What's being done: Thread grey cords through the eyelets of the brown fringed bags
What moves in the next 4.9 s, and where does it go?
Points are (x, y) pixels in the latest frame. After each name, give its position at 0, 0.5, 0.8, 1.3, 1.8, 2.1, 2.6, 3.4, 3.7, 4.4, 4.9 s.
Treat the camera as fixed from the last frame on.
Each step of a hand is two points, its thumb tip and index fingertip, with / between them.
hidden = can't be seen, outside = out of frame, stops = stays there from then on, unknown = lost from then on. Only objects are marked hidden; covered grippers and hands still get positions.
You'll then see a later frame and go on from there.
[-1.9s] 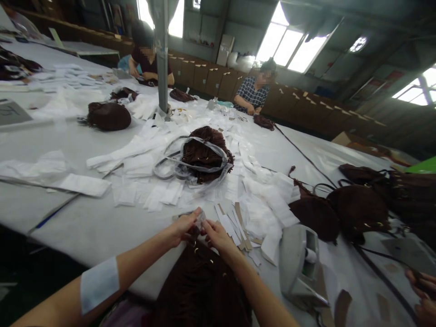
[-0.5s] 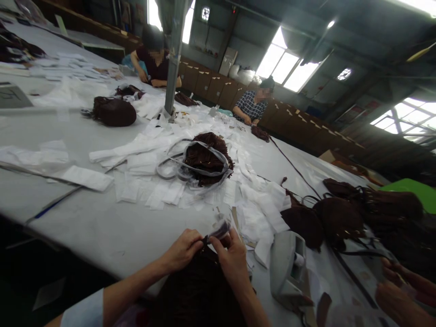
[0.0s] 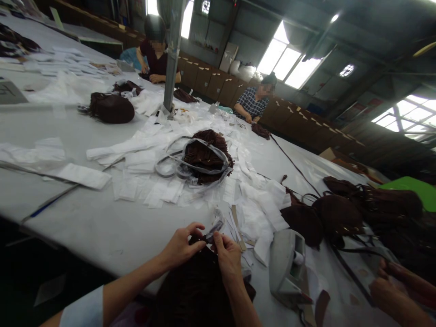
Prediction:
grey plastic-sleeved strap: (215, 227) (213, 225) (214, 222) (211, 223) (209, 230) (203, 236) (209, 220) (212, 231) (215, 238) (213, 239) (208, 233)
brown fringed bag: (199, 291) (203, 290) (204, 286) (206, 288) (203, 293) (207, 294) (213, 287) (211, 299) (210, 302) stops
left hand: (204, 242)/(206, 233) (205, 232)/(207, 233) (209, 231)/(208, 233) (202, 228)/(201, 233) (197, 245)/(199, 251) (192, 256)/(195, 260) (218, 216)/(218, 200) (217, 235)/(213, 241) (209, 242)/(209, 233) (204, 247)/(202, 252) (203, 257)/(199, 261)
right hand: (216, 230)/(211, 240) (213, 227)/(209, 239) (213, 226)/(209, 237) (208, 233)/(205, 234) (211, 248)/(204, 252) (202, 260)/(198, 257) (201, 258)/(201, 247) (206, 249)/(202, 245) (209, 251)/(204, 247) (209, 254)/(203, 252) (210, 254)/(217, 247)

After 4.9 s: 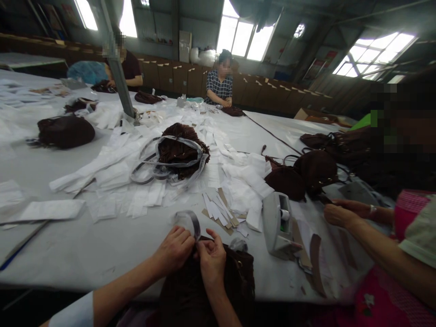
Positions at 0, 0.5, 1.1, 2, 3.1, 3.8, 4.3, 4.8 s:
grey plastic-sleeved strap: (193, 221) (194, 221) (197, 222) (195, 224) (210, 211) (206, 221) (204, 225) (205, 228)
left hand: (192, 243)/(190, 249) (196, 246)/(194, 252) (201, 242)/(201, 249) (194, 234)/(194, 232) (187, 232)/(188, 235) (198, 230)/(197, 232) (198, 235)/(202, 235) (193, 243)/(204, 241)
right hand: (199, 239)/(207, 230) (202, 240)/(208, 229) (206, 237)/(202, 236) (200, 238)/(198, 245) (208, 216)/(211, 218) (204, 232)/(208, 216) (206, 237)/(201, 239) (208, 217)/(203, 221)

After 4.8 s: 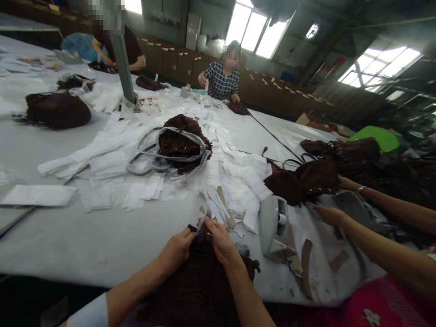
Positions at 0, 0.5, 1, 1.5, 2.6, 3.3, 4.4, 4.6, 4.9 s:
grey plastic-sleeved strap: (203, 228) (223, 224) (225, 228) (226, 240) (221, 245) (222, 233) (214, 235) (215, 236) (217, 234)
brown fringed bag: (203, 283) (205, 270) (214, 269) (208, 281) stops
left hand: (190, 241)/(200, 240) (187, 243)/(197, 242) (187, 245)/(195, 245) (187, 244)/(187, 250) (218, 246)/(207, 252) (214, 237)/(210, 243) (215, 234)/(216, 234) (217, 239)/(216, 235) (219, 237)/(218, 235)
right hand: (208, 217)/(202, 221) (239, 210)/(238, 205) (259, 211)/(257, 208) (265, 219)/(261, 224) (228, 245)/(225, 230) (228, 234)/(230, 224) unknown

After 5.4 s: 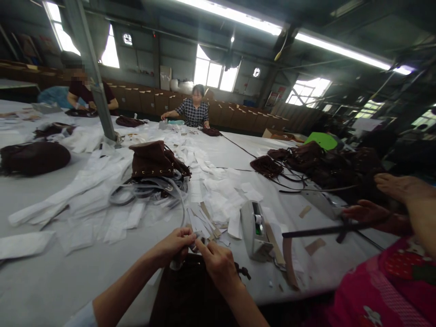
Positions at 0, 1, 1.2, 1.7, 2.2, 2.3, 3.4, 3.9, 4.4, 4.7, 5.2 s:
grey plastic-sleeved strap: (196, 243) (195, 239) (193, 242) (192, 248) (194, 248) (196, 248) (183, 245) (175, 238) (176, 240) (179, 239) (184, 246)
small cardboard strip: hidden hidden hidden hidden hidden hidden hidden (190, 211) (207, 200) (192, 241) (192, 247)
left hand: (198, 234)/(193, 241) (196, 238)/(194, 242) (196, 237)/(193, 243) (196, 234)/(200, 247) (199, 242)/(201, 250) (199, 245)/(200, 255) (182, 241)/(185, 250) (174, 231)/(181, 234) (176, 231)/(181, 235) (179, 233)/(184, 236) (184, 243)/(183, 237)
right hand: (205, 248)/(195, 239) (201, 241)/(196, 231) (201, 244)/(194, 234) (206, 240)/(202, 232) (203, 249)/(197, 228) (202, 254)/(194, 237) (194, 229)/(192, 224) (190, 214)/(189, 217) (209, 202)/(207, 203) (197, 244)/(195, 248) (189, 249)/(185, 252)

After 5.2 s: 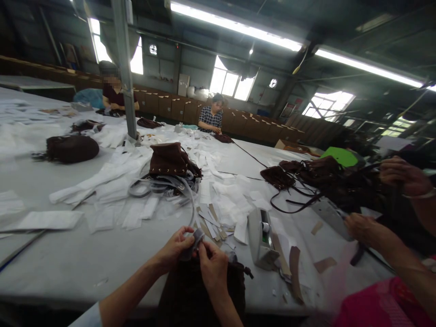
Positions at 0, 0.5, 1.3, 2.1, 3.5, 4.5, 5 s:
grey plastic-sleeved strap: (196, 240) (200, 248) (202, 243) (203, 242) (204, 248) (197, 255) (197, 259)
small cardboard strip: (202, 242) (205, 253) (209, 248) (206, 244) (206, 246) (201, 253) (201, 256)
left hand: (196, 237)/(194, 233) (200, 246)/(196, 239) (202, 247)/(203, 244) (202, 247)/(202, 247) (205, 259)/(204, 254) (203, 241)/(200, 251) (202, 247)/(201, 255)
right hand: (200, 242)/(195, 246) (202, 250)/(202, 248) (206, 246)/(211, 243) (204, 245)/(208, 233) (209, 248)/(207, 252) (208, 254)/(201, 245) (205, 258)/(200, 255)

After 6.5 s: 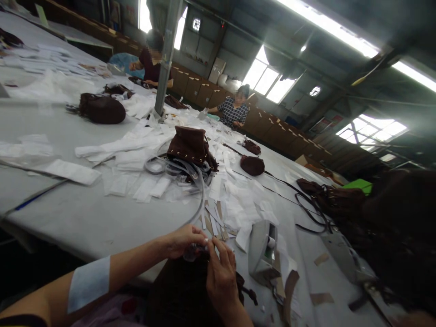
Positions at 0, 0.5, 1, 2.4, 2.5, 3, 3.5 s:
grey plastic-sleeved strap: (196, 250) (201, 249) (201, 249) (206, 251) (204, 248) (186, 237) (180, 215)
brown fringed bag: (191, 292) (191, 292) (191, 292) (191, 292) (191, 292) (188, 293) (172, 286)
small cardboard strip: (206, 243) (204, 247) (204, 248) (207, 251) (207, 249) (191, 232) (183, 210)
left hand: (207, 241)/(205, 242) (205, 247)/(203, 248) (206, 247)/(203, 249) (204, 257)/(210, 254) (204, 256)/(209, 250) (193, 232)/(188, 235) (179, 209)/(173, 197)
right hand: (212, 259)/(205, 241) (282, 265)/(276, 269) (277, 276)/(272, 280) (208, 249)/(207, 272) (206, 252)/(206, 277) (213, 261)/(209, 259) (209, 270)/(208, 263)

